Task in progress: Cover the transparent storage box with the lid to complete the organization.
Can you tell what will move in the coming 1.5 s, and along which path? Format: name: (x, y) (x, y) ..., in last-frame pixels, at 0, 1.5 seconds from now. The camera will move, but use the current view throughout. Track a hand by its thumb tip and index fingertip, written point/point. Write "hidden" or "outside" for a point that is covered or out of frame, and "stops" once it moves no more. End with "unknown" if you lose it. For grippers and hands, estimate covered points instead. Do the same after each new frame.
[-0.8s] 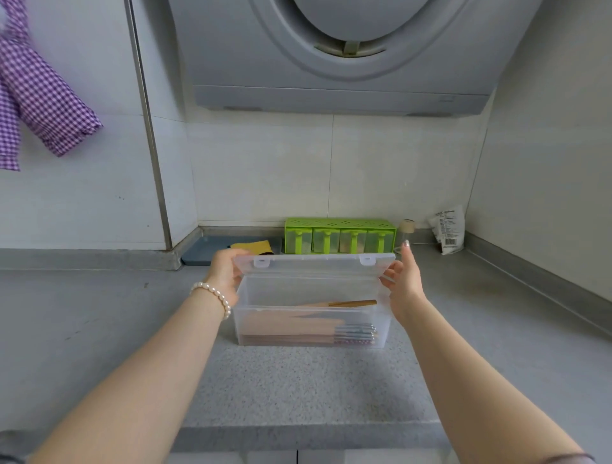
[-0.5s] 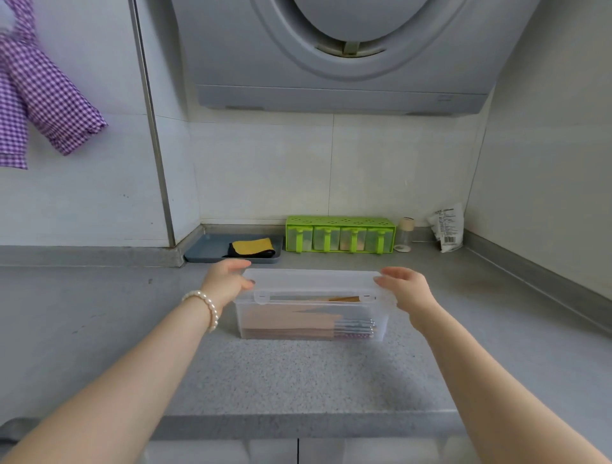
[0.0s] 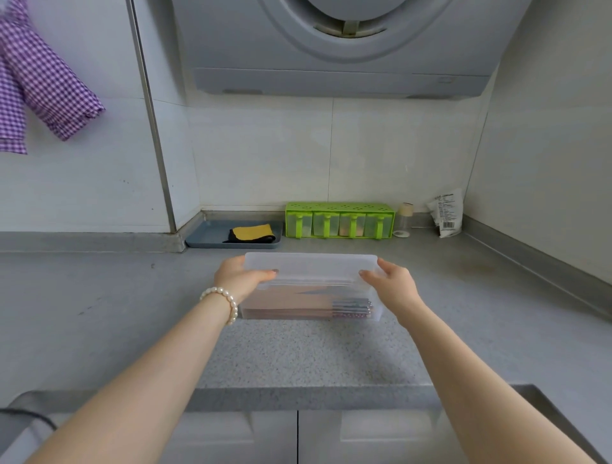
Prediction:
transparent plastic storage box: (311, 298) (310, 283)
left hand: (279, 269)/(245, 253) (286, 288)/(284, 257)
right hand: (360, 269)/(376, 257) (338, 291)/(343, 262)

